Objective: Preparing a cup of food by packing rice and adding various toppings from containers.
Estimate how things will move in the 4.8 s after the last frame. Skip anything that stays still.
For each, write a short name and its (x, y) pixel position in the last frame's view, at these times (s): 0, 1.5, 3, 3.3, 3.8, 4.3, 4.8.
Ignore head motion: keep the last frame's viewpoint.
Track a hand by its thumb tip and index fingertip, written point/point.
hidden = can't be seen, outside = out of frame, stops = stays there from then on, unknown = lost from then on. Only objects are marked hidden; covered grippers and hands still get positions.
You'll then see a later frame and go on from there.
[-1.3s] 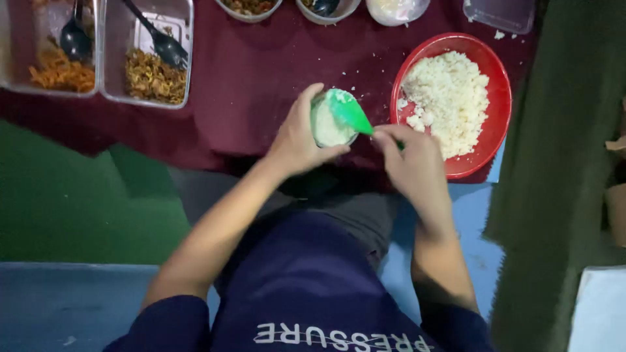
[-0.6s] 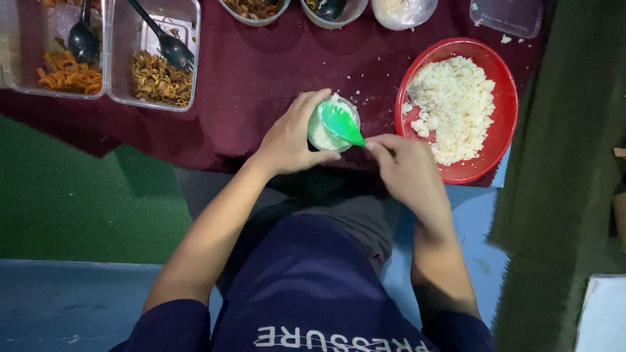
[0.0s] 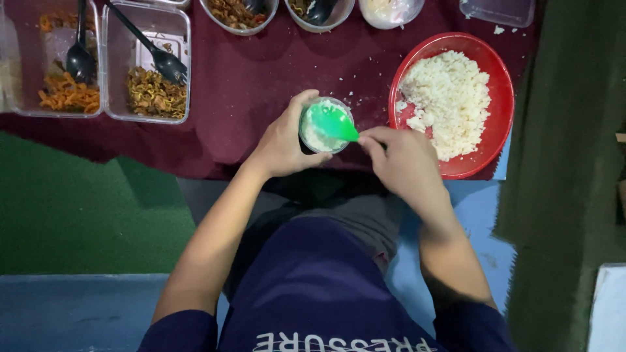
green plastic rice spoon: (340, 127) (342, 126) (339, 134) (331, 137) (341, 126) (340, 132) (339, 131)
right hand: (364, 139)/(359, 138) (364, 141)/(357, 140) (362, 157)/(349, 146) (352, 156)/(340, 150) (358, 149)/(349, 143) stops

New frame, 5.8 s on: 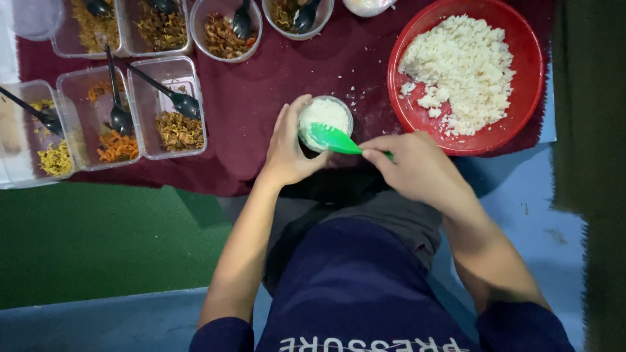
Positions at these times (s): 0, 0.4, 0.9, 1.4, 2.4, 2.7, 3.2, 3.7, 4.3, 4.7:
green plastic rice spoon: (340, 142) (345, 130) (339, 128) (341, 123) (339, 127) (340, 125) (346, 123) (344, 132) (343, 132) (481, 88)
right hand: (366, 151)/(359, 150) (371, 141)/(362, 138) (365, 142)/(356, 139) (365, 136)/(355, 135) (361, 141)/(355, 138) (365, 136)/(362, 140) (369, 126)/(373, 137) (374, 136)/(370, 142) (369, 150)/(359, 144) (497, 123)/(494, 120)

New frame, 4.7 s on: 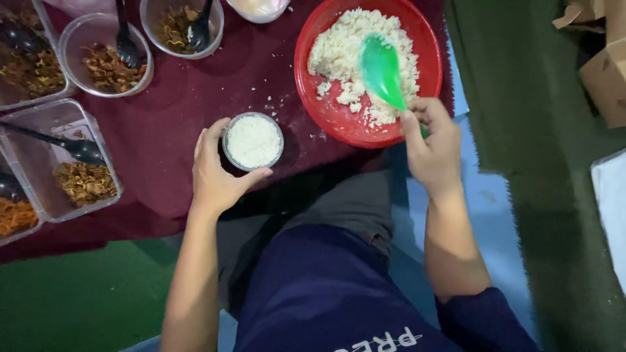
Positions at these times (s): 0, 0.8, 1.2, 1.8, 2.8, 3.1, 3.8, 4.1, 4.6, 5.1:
green plastic rice spoon: (386, 80) (356, 77) (354, 106) (343, 111) (259, 134) (264, 139) (262, 145) (257, 141) (252, 144) (274, 143)
small clear cup of rice: (252, 143) (250, 143) (251, 142) (250, 143) (241, 150) (240, 150) (244, 151) (247, 152) stops
left hand: (270, 175)/(227, 120) (270, 176)/(227, 119) (272, 175)/(228, 119) (271, 179)/(224, 117) (266, 175)/(212, 119) (267, 176)/(211, 118) (268, 177)/(213, 117) (271, 177)/(214, 121) (269, 175)/(214, 117) (267, 176)/(223, 121)
right hand: (407, 112)/(405, 109) (376, 104)/(373, 89) (374, 125)/(372, 111) (376, 126)/(364, 114) (282, 140)/(294, 147) (293, 148)/(305, 156) (297, 152)/(305, 158) (278, 142)/(288, 136) (274, 141)/(282, 143) (303, 141)/(304, 139)

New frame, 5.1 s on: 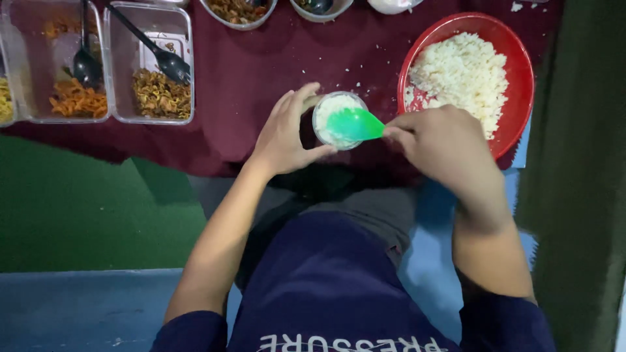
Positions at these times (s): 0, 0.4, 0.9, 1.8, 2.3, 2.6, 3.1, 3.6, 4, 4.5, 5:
green plastic rice spoon: (360, 125) (376, 129) (348, 129) (381, 119) (361, 131) (361, 127) (364, 123) (367, 130) (372, 129) (363, 135) (358, 145)
small clear cup of rice: (339, 121) (344, 125) (347, 126) (350, 124) (350, 127) stops
left hand: (335, 154)/(318, 87) (340, 156)/(325, 91) (294, 137)/(292, 104) (345, 155)/(332, 86) (348, 159)/(332, 86) (346, 160)/(334, 86) (344, 163)/(337, 88) (346, 164)/(334, 88) stops
right hand: (392, 133)/(389, 132) (406, 139)/(406, 135) (373, 143)/(372, 146) (407, 131)/(410, 134) (388, 144)/(386, 144) (388, 137)/(389, 142) (392, 131)/(391, 134) (396, 138)/(394, 137) (398, 145)/(390, 143) (388, 151)/(378, 151) (385, 159)/(373, 155)

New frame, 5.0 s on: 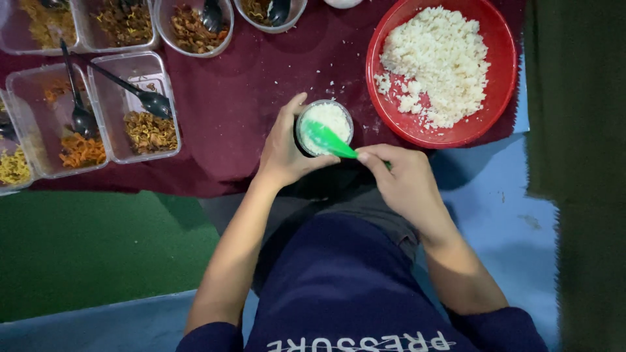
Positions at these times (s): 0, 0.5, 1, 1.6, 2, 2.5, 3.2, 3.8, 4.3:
green plastic rice spoon: (335, 143) (347, 132) (337, 140) (340, 118) (342, 121) (343, 123) (343, 126) (343, 119) (339, 123)
left hand: (335, 163)/(303, 95) (331, 162)/(312, 100) (333, 163)/(310, 101) (332, 161)/(309, 101) (332, 161)/(311, 100) (332, 161)/(310, 99) (331, 162)/(312, 98) (329, 164)/(314, 99) (325, 152)/(306, 97)
right hand: (363, 152)/(351, 151) (377, 154)/(367, 146) (358, 163)/(348, 155) (370, 130)/(365, 133) (370, 125)/(367, 134) (371, 128)/(363, 131) (373, 131)/(366, 137) (373, 131)/(367, 131) (369, 136)/(361, 134)

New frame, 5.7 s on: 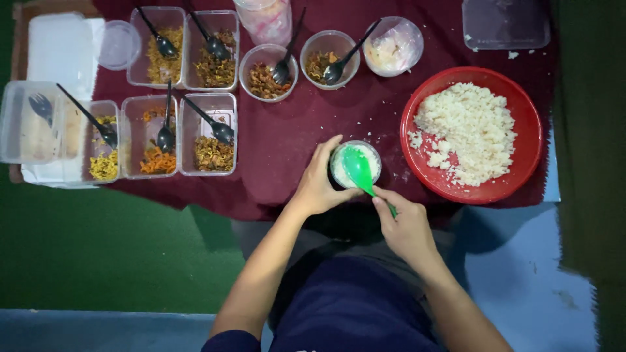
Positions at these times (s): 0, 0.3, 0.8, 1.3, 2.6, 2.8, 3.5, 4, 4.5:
green plastic rice spoon: (360, 172) (369, 169) (366, 171) (360, 171) (357, 170) (365, 165) (354, 177) (373, 160) (363, 167)
right hand: (378, 200)/(371, 189) (386, 195)/(379, 185) (385, 196)/(375, 188) (379, 200)/(371, 189) (375, 193)/(365, 182) (388, 188)/(377, 178) (379, 195)/(369, 190) (395, 180)/(384, 174) (384, 188)/(375, 183)

